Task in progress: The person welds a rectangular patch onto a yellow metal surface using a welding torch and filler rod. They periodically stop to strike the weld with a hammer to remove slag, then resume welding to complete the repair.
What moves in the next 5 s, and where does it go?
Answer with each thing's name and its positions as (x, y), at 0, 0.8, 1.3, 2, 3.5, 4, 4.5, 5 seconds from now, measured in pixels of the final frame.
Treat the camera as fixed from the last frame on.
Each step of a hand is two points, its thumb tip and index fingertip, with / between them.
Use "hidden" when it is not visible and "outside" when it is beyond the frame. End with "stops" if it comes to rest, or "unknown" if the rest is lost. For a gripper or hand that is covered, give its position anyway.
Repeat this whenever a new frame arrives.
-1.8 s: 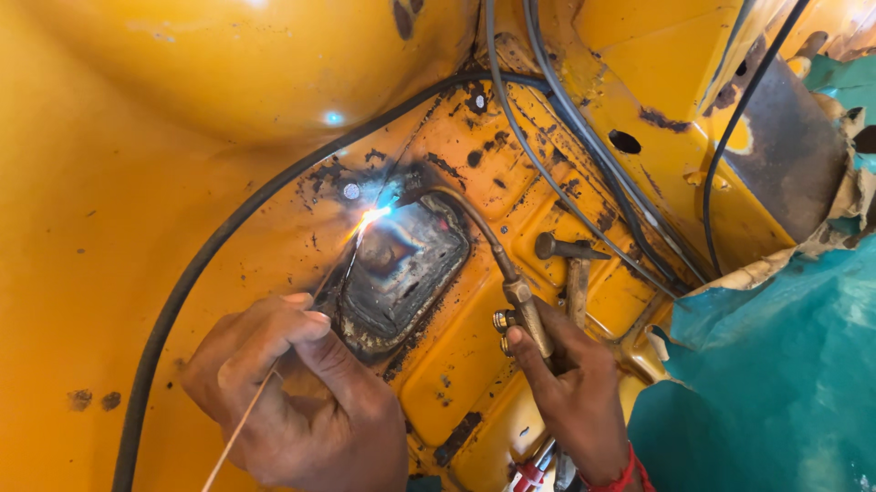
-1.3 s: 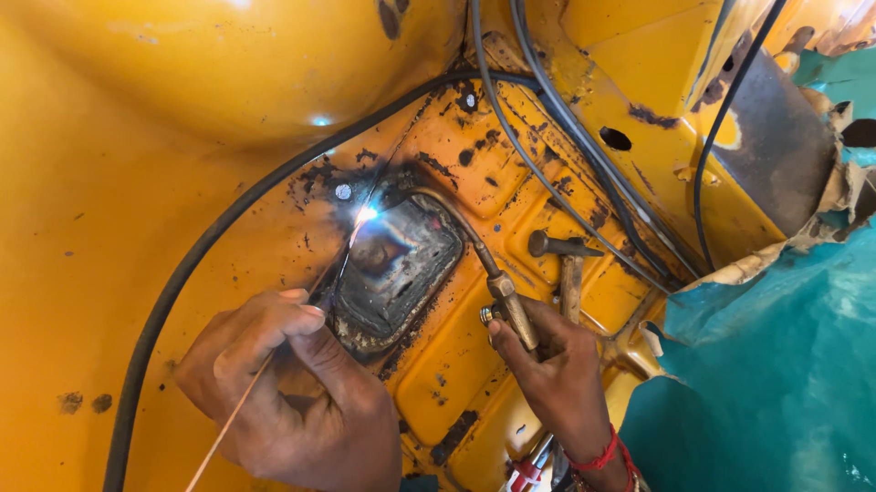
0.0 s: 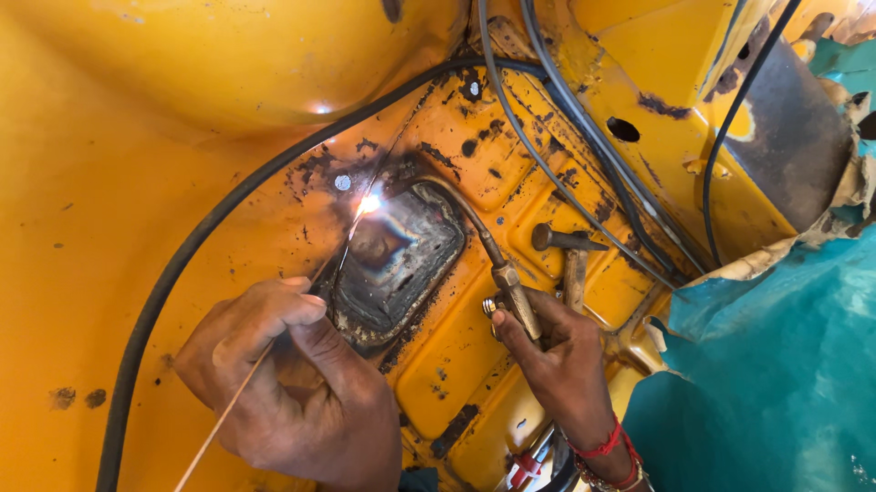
thin copper-colored filler rod: (271, 344) (267, 344) (270, 344) (271, 340) (261, 351) (255, 360) stops

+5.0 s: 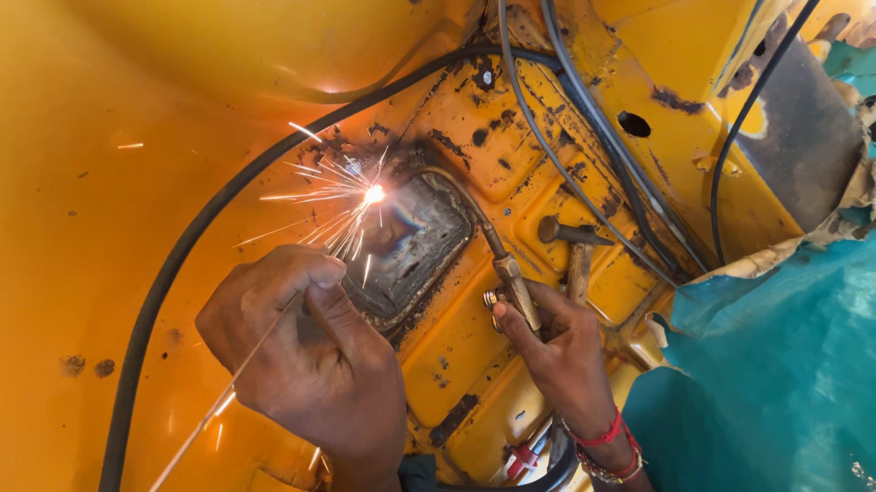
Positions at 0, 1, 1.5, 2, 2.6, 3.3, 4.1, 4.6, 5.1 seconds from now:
left hand: (316, 257)/(330, 262) (324, 263)/(338, 264) stops

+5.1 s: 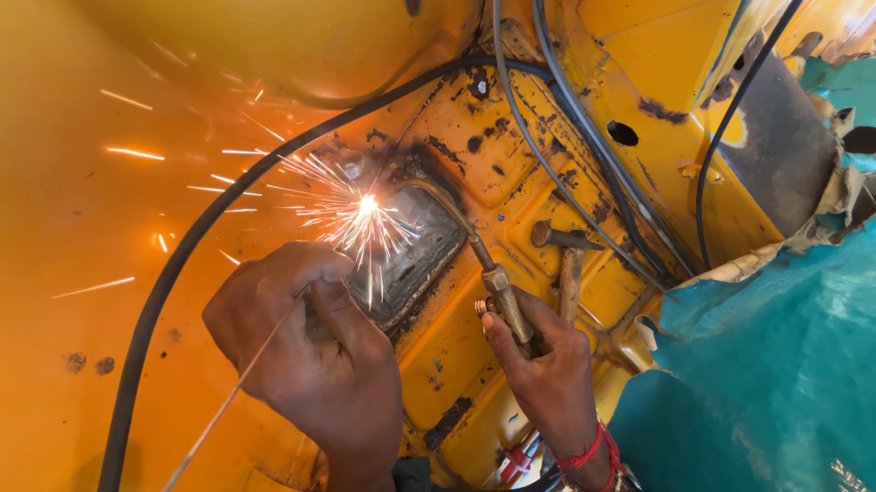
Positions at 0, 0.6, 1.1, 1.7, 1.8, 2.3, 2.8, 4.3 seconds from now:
brass gas welding torch: (495, 280) (497, 280) (495, 279) (497, 276) (504, 276) (518, 265) (511, 265) (509, 265)
thin copper-colored filler rod: (272, 335) (272, 333) (270, 336) (273, 336) (262, 340) (268, 306) stops
left hand: (327, 265)/(336, 266) (333, 270)/(340, 260) (327, 271)/(334, 255) (309, 270)/(315, 274) (285, 269)/(268, 302) (307, 257)/(290, 266) (315, 255)/(299, 266) (315, 258)/(301, 280)
right hand: (488, 318)/(498, 291) (490, 320)/(499, 293) (484, 318)/(495, 292) (490, 317)/(501, 293) (496, 321)/(506, 291) (504, 309)/(513, 315) (503, 303)/(505, 289) (498, 304)/(502, 287)

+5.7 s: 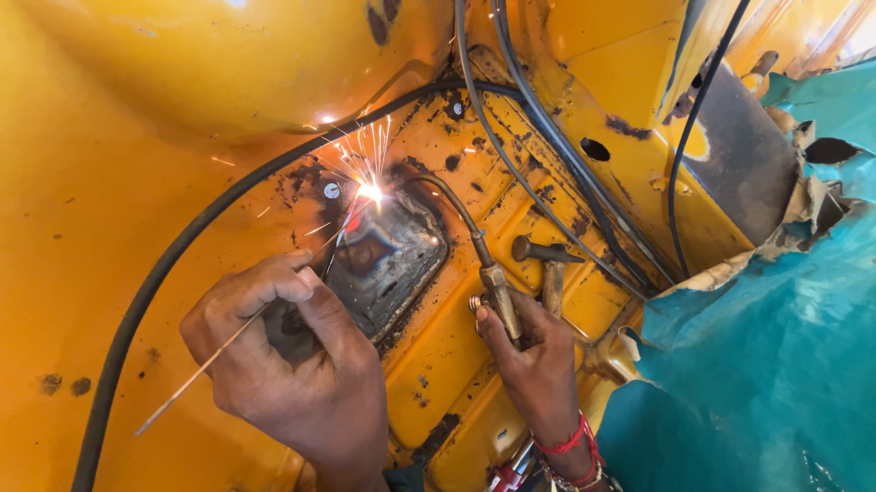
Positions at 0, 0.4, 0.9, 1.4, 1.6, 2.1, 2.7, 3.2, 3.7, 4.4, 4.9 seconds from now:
left hand: (302, 264)/(294, 275) (298, 272)/(302, 287) (274, 276)/(242, 305) (251, 299)/(230, 339) (251, 302)/(237, 329) (260, 295)/(250, 323) (264, 297)/(256, 323) (266, 289)/(247, 309) (269, 286)/(260, 315) (261, 290)/(262, 315) (263, 290)/(260, 311)

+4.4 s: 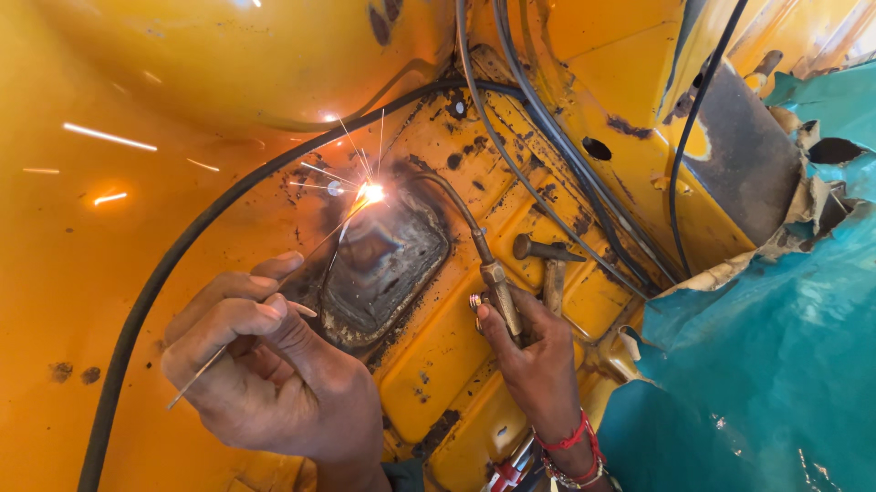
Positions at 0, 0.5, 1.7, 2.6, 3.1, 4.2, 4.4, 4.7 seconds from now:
left hand: (264, 286)/(265, 310) (266, 285)/(263, 307) (267, 286)/(261, 306) (271, 280)/(270, 306) (270, 275)/(271, 300) (273, 273)/(278, 299) stops

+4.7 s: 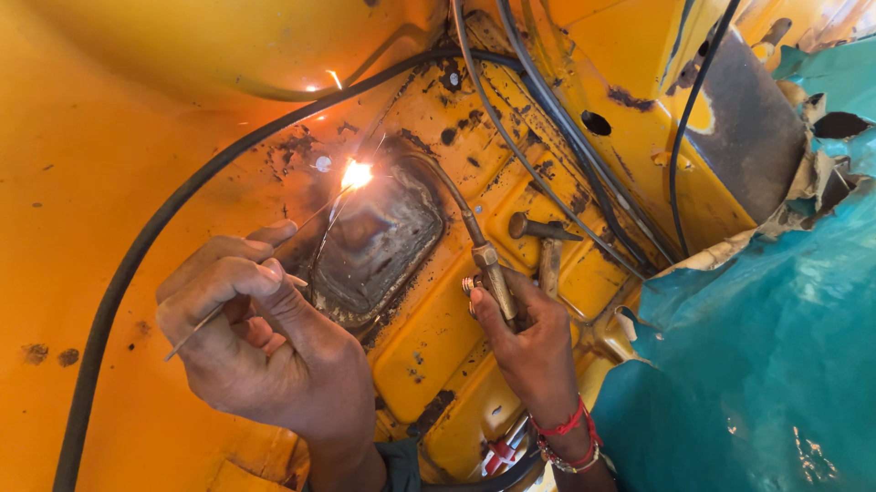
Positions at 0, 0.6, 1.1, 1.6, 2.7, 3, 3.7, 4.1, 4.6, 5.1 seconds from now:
left hand: (266, 249)/(265, 277) (265, 249)/(260, 275) (267, 245)/(271, 274) (269, 249)/(270, 274) (269, 241)/(274, 268) (270, 245)/(277, 271) (271, 244)/(277, 271) (276, 248)/(274, 265) (272, 238)/(273, 259) (280, 247)/(284, 268)

